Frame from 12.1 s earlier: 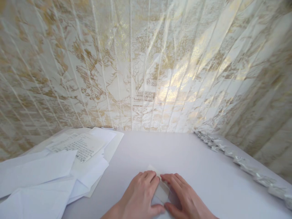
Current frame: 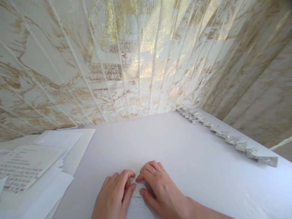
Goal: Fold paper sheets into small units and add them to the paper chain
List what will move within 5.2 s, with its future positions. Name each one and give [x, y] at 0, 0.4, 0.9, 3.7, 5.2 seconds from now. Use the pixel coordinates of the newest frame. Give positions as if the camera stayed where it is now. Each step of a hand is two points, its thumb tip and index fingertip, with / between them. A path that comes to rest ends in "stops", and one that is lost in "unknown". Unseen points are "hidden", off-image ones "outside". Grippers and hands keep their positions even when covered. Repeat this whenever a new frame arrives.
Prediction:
folded white paper with printed text: [137, 186] [138, 186] [139, 187] [138, 181] [138, 193]
left hand: [132, 184]/[133, 182] [132, 184]/[134, 182] [133, 184]/[136, 185] [123, 184]/[133, 165] [121, 212]/[137, 186]
right hand: [145, 192]/[137, 185] [144, 194]/[137, 187] [149, 191]/[138, 187] [154, 180]/[136, 171] [154, 193]/[137, 189]

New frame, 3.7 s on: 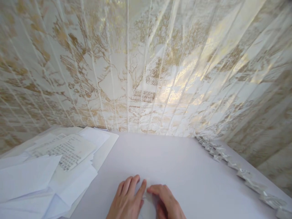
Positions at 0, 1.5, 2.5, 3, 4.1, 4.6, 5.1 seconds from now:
folded white paper with printed text: [148, 201] [148, 214] [146, 213] [143, 212] [142, 211] [139, 206] [137, 212]
left hand: [133, 198]/[145, 182] outside/[147, 206] outside/[147, 210] outside/[146, 216] outside/[145, 215] unknown
right hand: [163, 208]/[149, 190] outside/[147, 209] [159, 218]/[148, 213] [151, 216]/[148, 216] [148, 212]/outside [145, 213]/[145, 213] [145, 209]/[146, 208]

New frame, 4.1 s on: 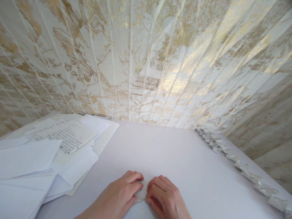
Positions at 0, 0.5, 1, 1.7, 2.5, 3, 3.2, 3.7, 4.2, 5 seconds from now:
folded white paper with printed text: [142, 192] [139, 188] [137, 193] [133, 196] [147, 191] [151, 186] [149, 187] [148, 182] [148, 181] [145, 178]
right hand: [148, 193]/[150, 202] [145, 194]/[144, 194] [144, 191]/[146, 190] [139, 191]/[140, 180] [158, 188]/[156, 175] unknown

